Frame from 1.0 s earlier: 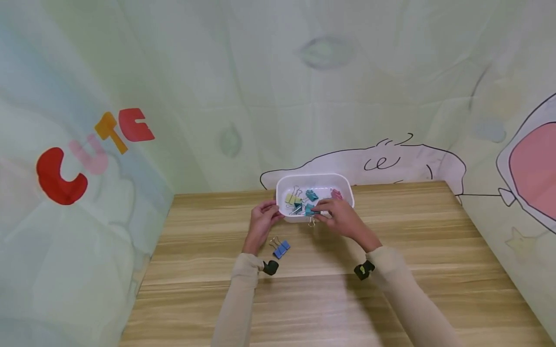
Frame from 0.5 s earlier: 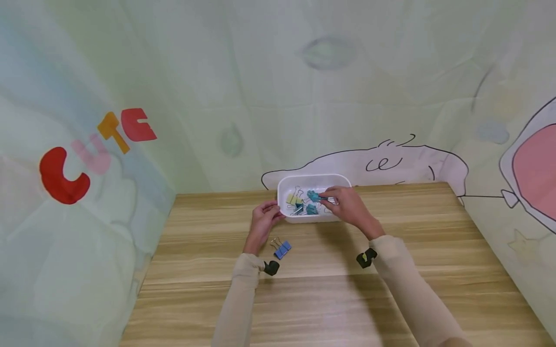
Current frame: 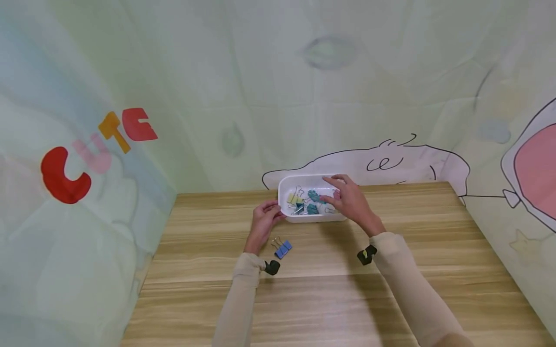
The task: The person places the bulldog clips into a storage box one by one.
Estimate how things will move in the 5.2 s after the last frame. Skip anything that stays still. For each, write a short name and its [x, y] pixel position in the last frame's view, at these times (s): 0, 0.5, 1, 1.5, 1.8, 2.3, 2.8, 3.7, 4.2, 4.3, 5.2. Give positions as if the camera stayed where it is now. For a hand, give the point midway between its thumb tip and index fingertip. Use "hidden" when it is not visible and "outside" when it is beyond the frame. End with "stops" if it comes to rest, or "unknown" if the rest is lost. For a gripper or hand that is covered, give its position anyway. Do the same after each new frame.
blue bulldog clip: [282, 250] [282, 250] [282, 250] [282, 250] [283, 250] [282, 253] [286, 250] [308, 209] [318, 197] [321, 195] hidden
right hand: [310, 189] [306, 191] [289, 208] [273, 234] [269, 247] [269, 252] [272, 249] [292, 210] [303, 197] [304, 196] [306, 193]

